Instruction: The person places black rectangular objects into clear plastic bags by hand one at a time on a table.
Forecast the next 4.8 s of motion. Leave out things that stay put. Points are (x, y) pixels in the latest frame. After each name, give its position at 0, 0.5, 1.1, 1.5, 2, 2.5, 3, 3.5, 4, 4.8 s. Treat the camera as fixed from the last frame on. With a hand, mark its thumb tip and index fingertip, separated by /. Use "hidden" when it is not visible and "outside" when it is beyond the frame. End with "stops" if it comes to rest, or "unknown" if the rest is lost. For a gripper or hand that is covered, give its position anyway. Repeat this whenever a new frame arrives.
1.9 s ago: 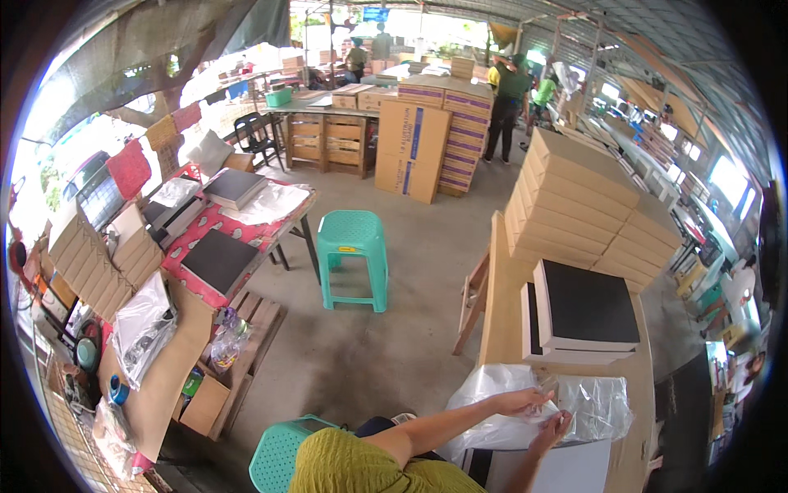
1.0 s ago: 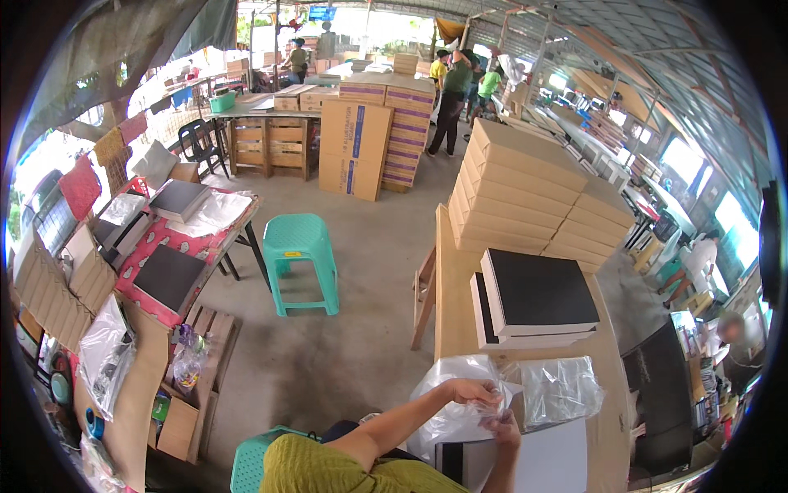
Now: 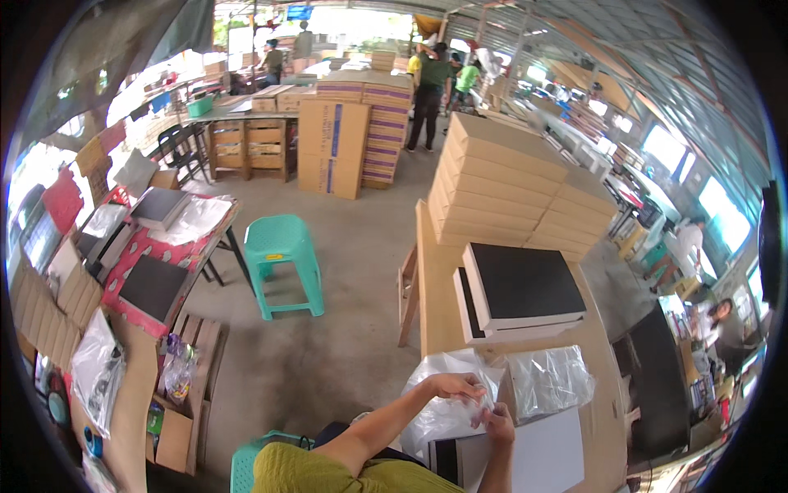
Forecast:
clear plastic bag: (451, 413) (459, 410) (457, 411) (447, 414) (440, 424) (417, 420) (477, 444) (491, 458) (487, 416) (499, 433)
left hand: (486, 390)/(480, 399) (471, 387)/(463, 398) (470, 386)/(465, 397) (472, 413)/(469, 418) (458, 441)/(450, 449) (437, 425)/(429, 434) (434, 442)/(427, 444) (435, 422)/(441, 424) (416, 367)/(462, 364) (465, 385)/(483, 396)
right hand: (483, 413)/(478, 416) (481, 409)/(470, 415) (479, 410)/(468, 414) (480, 412)/(471, 414) (482, 415)/(474, 418) (442, 453)/(429, 438) (536, 433)/(529, 415) (551, 446)/(545, 426) (550, 448)/(545, 429) outside/(556, 478)

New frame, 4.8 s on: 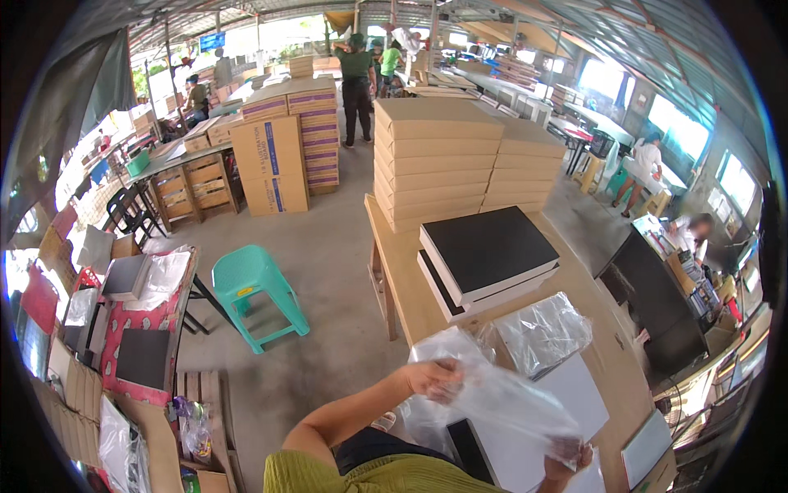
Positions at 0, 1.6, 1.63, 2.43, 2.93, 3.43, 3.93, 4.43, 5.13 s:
clear plastic bag: (505, 407) (522, 473) (525, 476) (634, 427) (618, 419) (549, 419) (536, 428) (588, 469) (590, 473)
black rectangular sheet with white back: (542, 425) (551, 434) (550, 437) (589, 438) (582, 429) (514, 440) (523, 434) (583, 473) (590, 475)
left hand: (455, 370)/(477, 376) (494, 427)/(523, 400) (496, 429)/(526, 402) (585, 365)/(584, 352) (529, 387)/(530, 386) (469, 411)/(475, 398) (399, 434)/(420, 421) outside/(506, 492) (478, 410)/(482, 395)
right hand: (590, 450)/(577, 434) outside outside (659, 463)/(659, 453) (598, 469)/(590, 460) (540, 488)/(558, 468) outside outside outside

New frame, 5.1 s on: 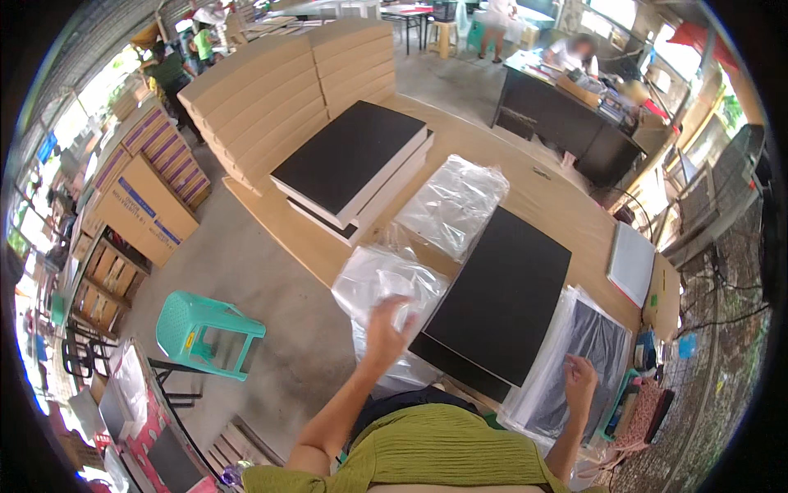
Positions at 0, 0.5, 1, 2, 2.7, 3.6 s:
clear plastic bag: (387, 293) (374, 298) (365, 314) (379, 309) (379, 323) (374, 336)
left hand: (418, 320)/(411, 304) (336, 290)/(334, 294) (315, 313)/(308, 323) (382, 308)/(377, 303) (397, 300)/(386, 293) (407, 301)/(397, 290)
right hand: (568, 369)/(570, 359) (430, 300)/(423, 290) (353, 303)/(338, 280) (423, 295)/(419, 280) (424, 290)/(425, 286) (426, 287)/(423, 286)

